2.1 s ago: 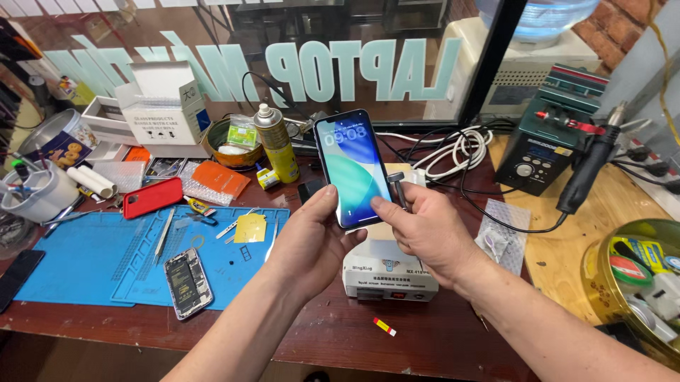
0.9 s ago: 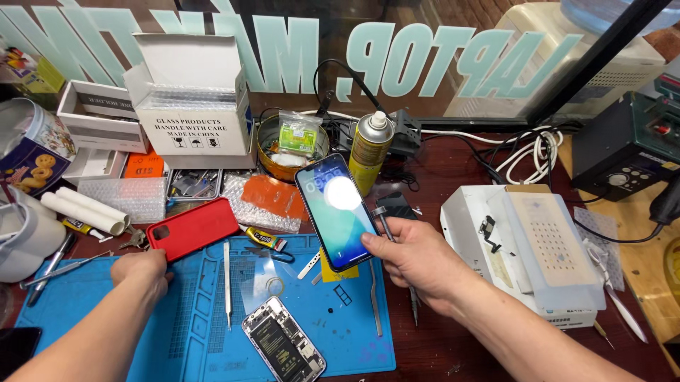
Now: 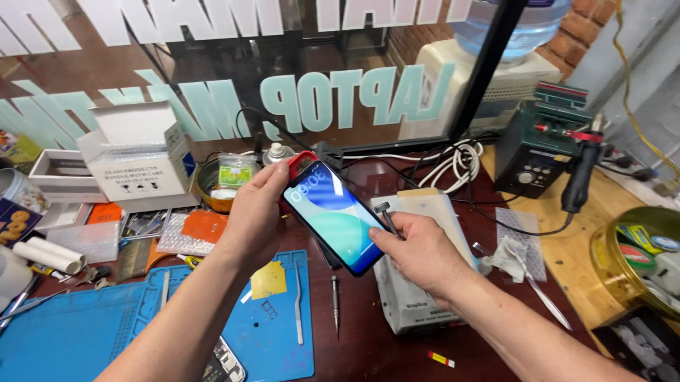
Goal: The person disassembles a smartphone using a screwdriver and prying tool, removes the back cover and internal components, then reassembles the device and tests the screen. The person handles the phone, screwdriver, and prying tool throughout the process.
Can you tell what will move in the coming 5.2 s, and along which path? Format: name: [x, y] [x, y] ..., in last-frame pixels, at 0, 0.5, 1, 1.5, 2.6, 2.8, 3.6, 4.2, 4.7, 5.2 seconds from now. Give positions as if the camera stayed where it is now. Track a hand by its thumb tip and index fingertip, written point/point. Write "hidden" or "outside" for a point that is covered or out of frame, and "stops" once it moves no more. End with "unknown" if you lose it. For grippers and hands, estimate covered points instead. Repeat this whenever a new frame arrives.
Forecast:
smartphone with blue-green lock screen: [335, 218] [447, 206] [427, 233] [399, 222] [118, 291] [59, 337] [73, 337] [65, 339] stops
red phone case: [310, 186] [448, 207] [435, 231] [404, 219] [119, 292] [61, 338] [75, 339] [67, 340] stops
silver screwdriver with wide cap: [391, 226] [510, 205] [470, 226] [452, 216] [310, 232] [302, 235] [274, 240] [320, 252] [412, 255] [431, 273]
purple phone body with exposed battery: [225, 364] [225, 364] [225, 364] [225, 364] [225, 364] [225, 364] [225, 364] [225, 364] [222, 348] [290, 277]
left hand: [287, 160]/[306, 153] [386, 165]/[389, 152] [379, 170]/[389, 175] [357, 160]/[367, 171] [119, 307]/[124, 292] [61, 349]/[61, 339] [100, 343]/[52, 336] [213, 317]/[159, 316] [238, 331]/[169, 313] [292, 267]/[223, 242]
right hand: [371, 231]/[376, 247] [472, 215]/[480, 204] [452, 236]/[449, 249] [430, 225]/[427, 237] [289, 239]/[285, 239] [281, 242]/[279, 242] [253, 248]/[254, 247] [302, 229]/[298, 248] [399, 226]/[384, 245] [409, 279]/[401, 280]

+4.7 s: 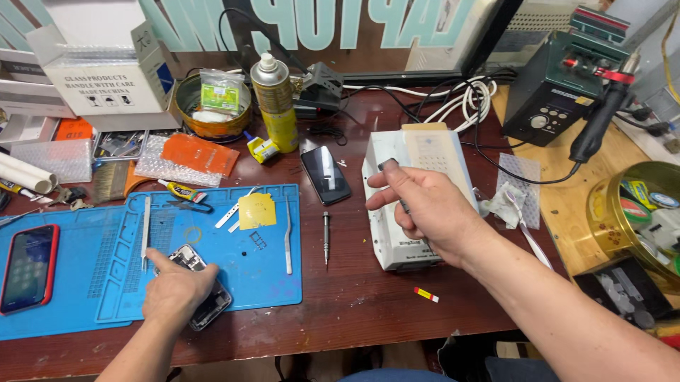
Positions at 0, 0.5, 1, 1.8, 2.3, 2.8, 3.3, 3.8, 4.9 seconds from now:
silver screwdriver with wide cap: [402, 199] [419, 219] [458, 195] [499, 179] [453, 169] [439, 185] [500, 197] [507, 194] [517, 182]
purple phone body with exposed battery: [199, 286] [256, 216] [391, 175] [331, 131] [345, 154] [391, 176] [454, 171] [461, 173] [475, 154]
left hand: [216, 271]/[141, 251] [271, 208]/[194, 179] [415, 157]/[339, 125] [314, 121]/[323, 124] [320, 147]/[335, 146] [368, 162]/[380, 167] [371, 176]/[364, 179] [383, 178]/[375, 179] [379, 139]/[378, 136]
right hand: [391, 168]/[372, 188] [396, 224]/[387, 224] [430, 198]/[421, 189] [477, 174]/[465, 176] [434, 170]/[424, 175] [420, 184]/[416, 194] [481, 186]/[477, 191] [486, 188]/[481, 191] [503, 171]/[495, 174]

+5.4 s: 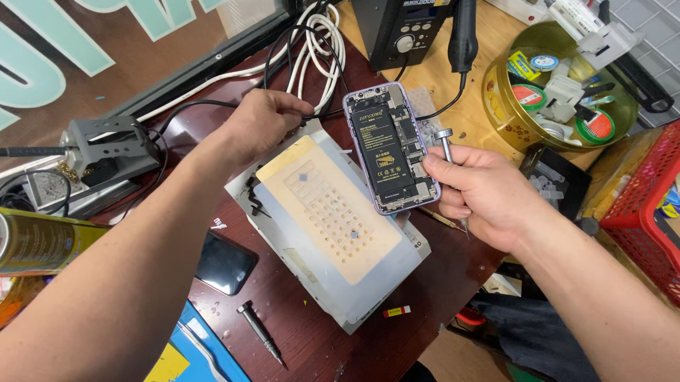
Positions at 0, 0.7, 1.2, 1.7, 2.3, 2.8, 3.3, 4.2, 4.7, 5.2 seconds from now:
silver screwdriver with wide cap: [452, 170] [447, 165] [404, 194] [395, 195] [347, 215] [327, 299] [281, 346] outside outside outside
purple phone body with exposed battery: [391, 149] [387, 146] [343, 201] [342, 202] [342, 215] [345, 220] stops
left hand: [299, 121]/[311, 117] [301, 127]/[309, 116] [226, 148]/[223, 140] [270, 256]/[273, 250] [283, 305]/[281, 289] [304, 294]/[311, 295] [237, 336]/[257, 338] outside outside outside
right hand: [432, 159]/[426, 168] [429, 157]/[423, 164] [387, 206]/[376, 209] [372, 209]/[374, 214] [330, 234]/[329, 223] [346, 304]/[330, 297] [301, 352]/[296, 352] outside outside outside

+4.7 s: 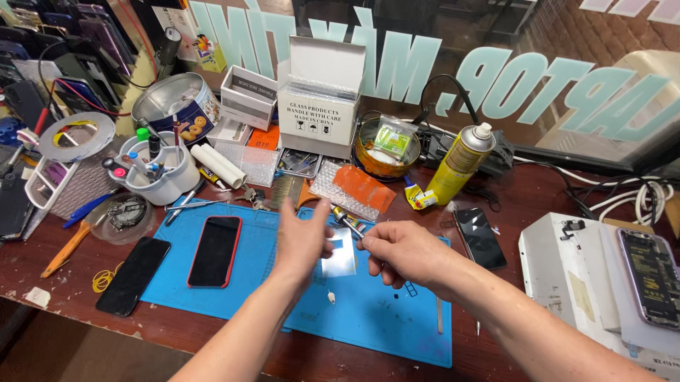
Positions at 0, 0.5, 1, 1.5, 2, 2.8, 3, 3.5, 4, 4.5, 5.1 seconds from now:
silver screwdriver with wide cap: [360, 236] [399, 236] [381, 232] [432, 230] outside outside outside outside outside outside outside
purple phone body with exposed battery: [652, 278] [652, 278] [652, 278] [652, 278] [652, 278] [644, 274] [643, 272] [643, 272] [658, 263] outside outside
left hand: [322, 212]/[299, 206] [241, 247]/[247, 253] [210, 223]/[210, 219] [331, 210]/[330, 209] [548, 254]/[546, 257] [617, 284]/[606, 286] [621, 284]/[604, 287] [621, 282]/[602, 285] [637, 276]/[617, 278] [677, 240]/outside outside
right hand: [366, 242]/[362, 256] [402, 242]/[398, 258] [386, 238]/[379, 250] [426, 230]/[420, 238] [662, 275]/[656, 266] [674, 288]/[666, 287] [671, 291]/[663, 291] [667, 286]/[660, 288] outside outside outside

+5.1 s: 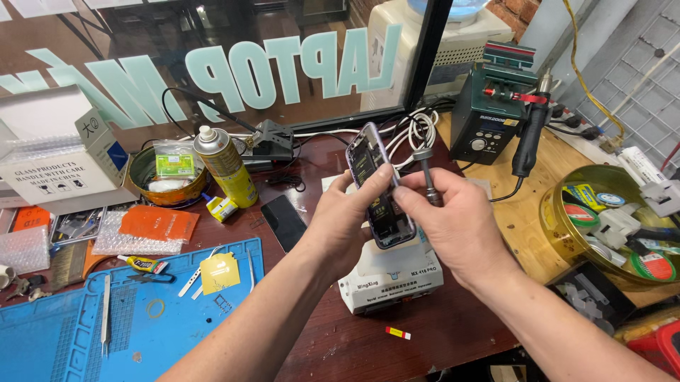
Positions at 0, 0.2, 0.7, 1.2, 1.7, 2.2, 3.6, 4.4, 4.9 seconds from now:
silver screwdriver with wide cap: [430, 186] [413, 191] [390, 210] [410, 184] [379, 200] [378, 196] [398, 201] stops
purple phone body with exposed battery: [378, 187] [375, 191] [358, 201] [351, 199] [314, 206] [309, 214] [226, 283] [228, 306] [230, 273]
left hand: [382, 171]/[375, 168] [377, 173]/[386, 177] [337, 179]/[375, 185] [346, 181]/[364, 191] [343, 204]/[288, 176] [313, 195]/[300, 194] [209, 286]/[225, 271] [219, 307]/[231, 300] [230, 266]/[241, 262]
right hand: [399, 194]/[397, 190] [381, 200]/[377, 192] [372, 220]/[365, 196] [397, 190]/[395, 197] [373, 206]/[381, 198] [327, 221]/[325, 216] [263, 283]/[256, 281] [263, 308]/[261, 309] [272, 278]/[268, 277]

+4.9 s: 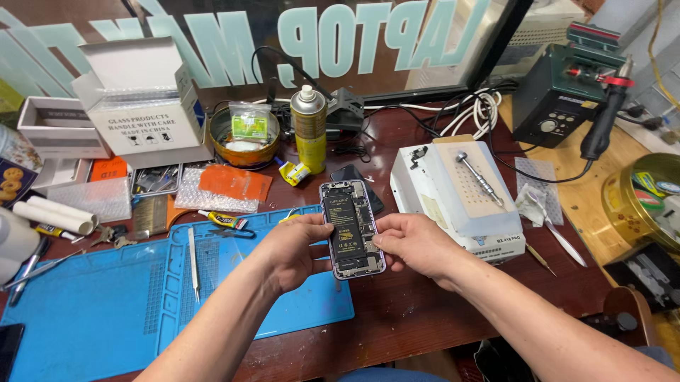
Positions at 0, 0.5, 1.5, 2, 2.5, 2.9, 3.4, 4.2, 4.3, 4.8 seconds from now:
purple phone body with exposed battery: [352, 228] [356, 234] [150, 292] [142, 278] [133, 285] stops
black phone with loose screen: [356, 185] [356, 185] [349, 191] [348, 196] [297, 201] [335, 174] [335, 177] [329, 169] [328, 169] [335, 171]
left hand: [331, 224]/[340, 222] [331, 230]/[343, 230] [131, 298]/[136, 289] [145, 283]/[112, 285] [290, 189]/[285, 171] [337, 165]/[324, 143] [316, 159]/[334, 153] [323, 202]/[331, 143] [324, 203]/[330, 144] [312, 164]/[326, 139]
right hand: [375, 239]/[365, 238] [376, 244]/[367, 243] [354, 219]/[364, 179] [346, 206]/[364, 194] [311, 229]/[311, 196] [343, 208]/[333, 164] [363, 200]/[339, 173] [374, 177]/[338, 152] [378, 174]/[343, 158] [391, 180]/[349, 166]

